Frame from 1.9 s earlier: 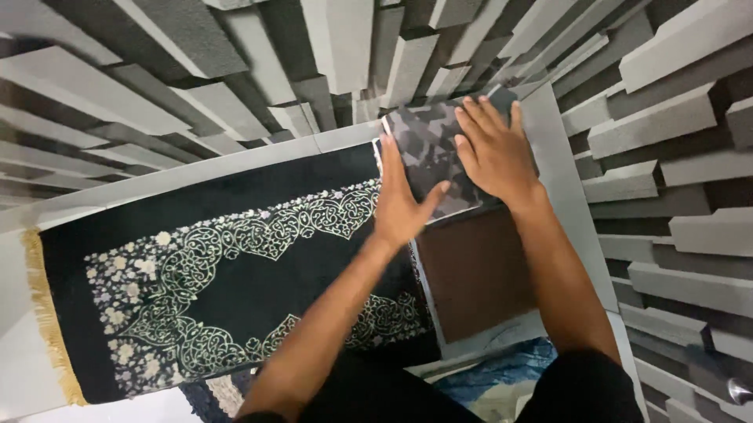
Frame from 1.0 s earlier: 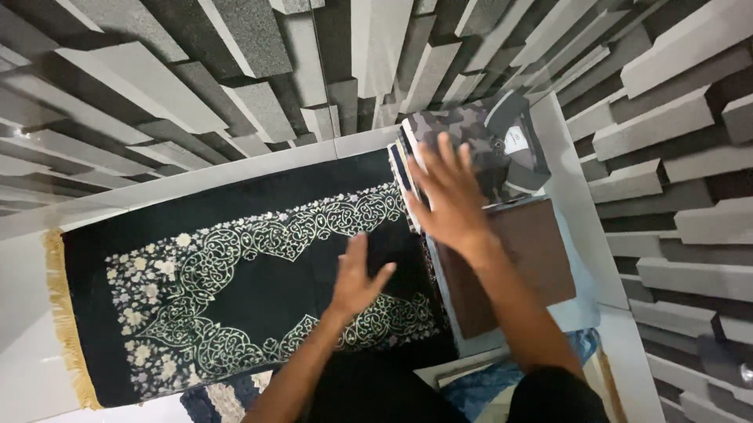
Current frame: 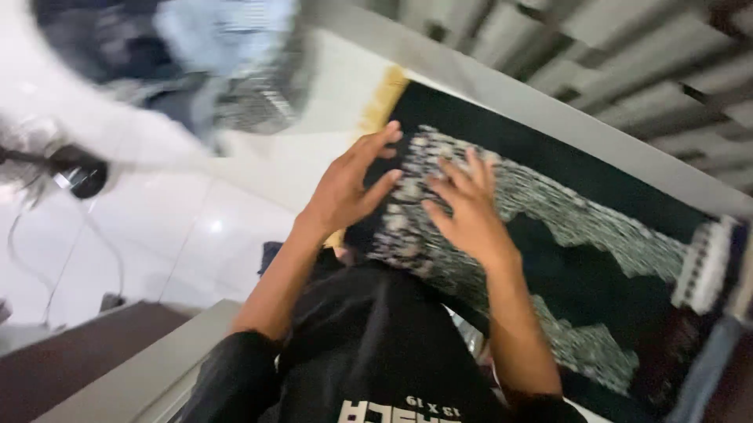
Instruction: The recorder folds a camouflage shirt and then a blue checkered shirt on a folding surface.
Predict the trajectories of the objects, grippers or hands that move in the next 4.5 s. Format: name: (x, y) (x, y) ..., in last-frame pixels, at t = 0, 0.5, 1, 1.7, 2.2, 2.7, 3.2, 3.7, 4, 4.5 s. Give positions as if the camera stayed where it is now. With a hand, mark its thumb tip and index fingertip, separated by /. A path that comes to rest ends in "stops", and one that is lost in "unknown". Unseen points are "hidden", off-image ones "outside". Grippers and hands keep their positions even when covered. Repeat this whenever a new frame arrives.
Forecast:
blue checkered shirt: (229, 29) (229, 29) (222, 70) outside outside (500, 68) (459, 138) (517, 168) (534, 198) (608, 182)
dark blue patterned cloth: (118, 53) (118, 53) (118, 53) (177, 129) (55, 155) stops
left hand: (395, 183)/(391, 132) (164, 108)/(150, 84) (157, 104)/(125, 80) (181, 95)/(143, 39) outside outside (350, 23)/(361, 43) (434, 138)/(433, 124) (474, 116)/(473, 108) (491, 19)/(514, 11)
right hand: (427, 211)/(429, 188) (237, 78)/(224, 53) (236, 50)/(239, 46) outside unknown

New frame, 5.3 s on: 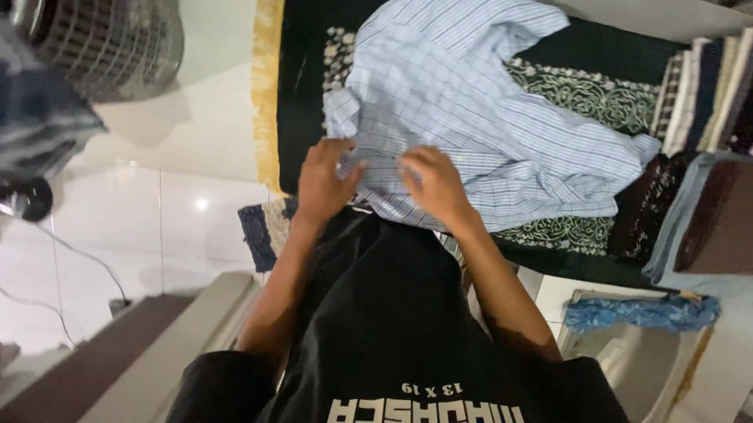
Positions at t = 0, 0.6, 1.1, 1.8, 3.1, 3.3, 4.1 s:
left hand: (360, 161)/(352, 148) (372, 161)/(354, 142) (381, 152)/(370, 148) (378, 149)/(374, 146) (385, 140)/(376, 143) (385, 140)/(377, 146) (385, 144)/(363, 142)
right hand: (400, 176)/(397, 162) (392, 138)/(395, 139) (387, 145)/(391, 143) (392, 154)/(388, 145) (391, 143)/(392, 136) (394, 141)/(392, 134) (396, 152)/(399, 147)

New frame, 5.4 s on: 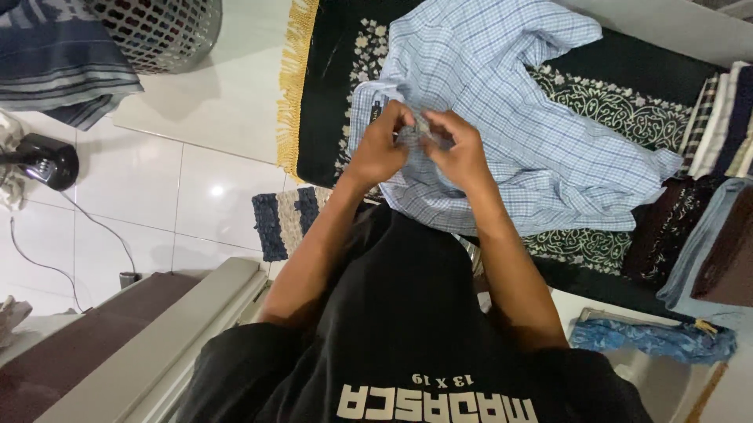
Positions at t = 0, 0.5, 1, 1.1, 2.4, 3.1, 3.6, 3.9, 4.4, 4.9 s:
blue checkered shirt: (500, 118) (491, 118) (479, 117) (476, 116) (484, 120) (499, 121) stops
left hand: (403, 142)/(406, 122) (374, 142)/(371, 138) (370, 128)/(364, 124) (372, 128)/(365, 124) (396, 135)/(393, 132) (397, 131)/(400, 134) (396, 129)/(381, 124) (397, 122)/(378, 124) (399, 119)/(381, 121) (394, 124)/(382, 132)
right hand: (424, 141)/(427, 112) (373, 138)/(385, 114) (385, 126)/(387, 126) (384, 133)/(385, 131) (413, 144)/(410, 133) (401, 148)/(403, 140) (402, 148)/(408, 143) (397, 145)/(403, 138) (407, 133)/(408, 127) (399, 138)/(403, 129)

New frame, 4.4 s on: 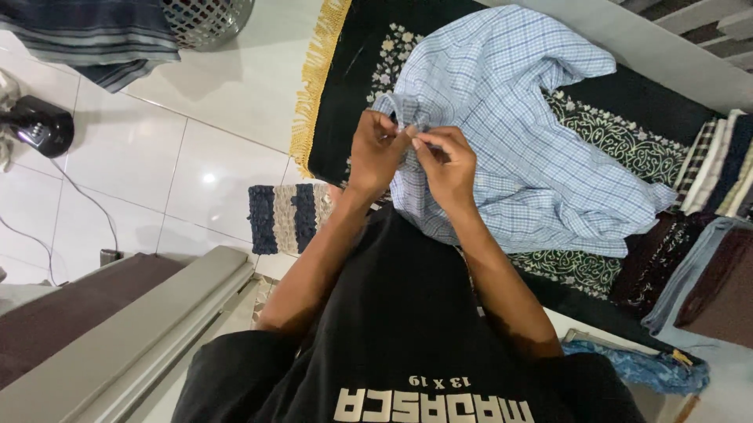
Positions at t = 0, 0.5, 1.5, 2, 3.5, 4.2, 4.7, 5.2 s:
blue checkered shirt: (512, 139) (511, 140) (519, 147) (512, 146) (530, 117) outside outside outside
left hand: (410, 128)/(392, 128) (403, 132)/(391, 139) (426, 134)/(400, 141) (418, 177)/(410, 142) (452, 105)/(459, 85) unknown
right hand: (417, 142)/(418, 136) (408, 146)/(413, 138) (441, 134)/(438, 133) (428, 140)/(428, 140) outside unknown

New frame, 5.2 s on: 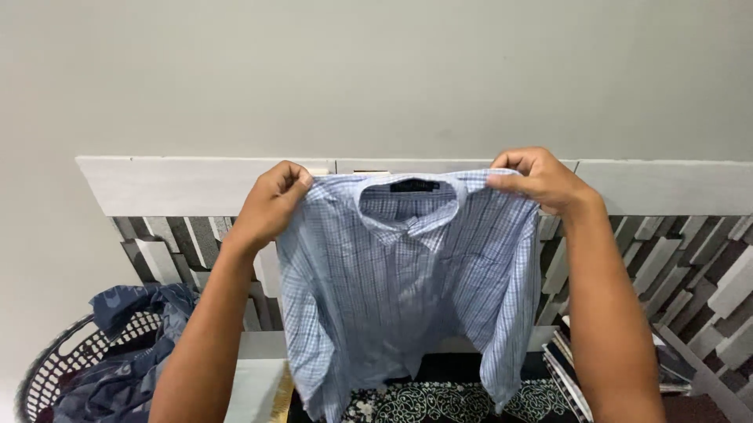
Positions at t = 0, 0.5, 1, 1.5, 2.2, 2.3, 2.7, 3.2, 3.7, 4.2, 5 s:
blue checkered shirt: (406, 282) (397, 282) (397, 261) (412, 273) (434, 296) (441, 300) (515, 304) (539, 304) (458, 364) (462, 398) (461, 412)
left hand: (311, 180)/(309, 185) (337, 185)/(330, 176) (345, 149)/(341, 153) (371, 174)/(357, 178) (371, 196)/(369, 192) (380, 197)/(373, 193) (443, 200)/(441, 196) (439, 232)/(441, 225) (343, 327)/(359, 317) (347, 363)/(357, 351) outside
right hand: (489, 173)/(491, 180) (477, 155)/(483, 175) (464, 195)/(461, 188) (482, 164)/(493, 183) (546, 216)/(557, 221) (558, 234)/(567, 240) (673, 256)/(679, 253) outside/(642, 422) outside outside outside

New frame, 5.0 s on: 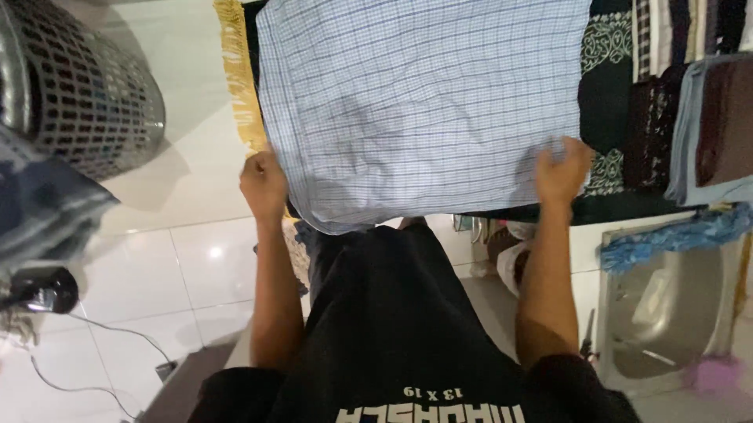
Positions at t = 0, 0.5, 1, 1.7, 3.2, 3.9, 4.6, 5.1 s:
blue checkered shirt: (424, 112) (419, 109) (419, 106) (407, 119) (433, 97) (431, 106) stops
left hand: (263, 147)/(268, 159) (247, 128)/(267, 144) (264, 163)/(249, 171) (273, 189)/(270, 200) (471, 162)/(460, 143) (567, 152)/(558, 101) (572, 177)/(574, 120) (533, 145)/(526, 113)
right hand: (546, 151)/(564, 138) (540, 161)/(545, 157) (555, 168)/(554, 173) (548, 183)/(562, 181) (566, 119)/(572, 117) (570, 105)/(577, 107) (569, 114)/(577, 117) (568, 106)/(575, 117)

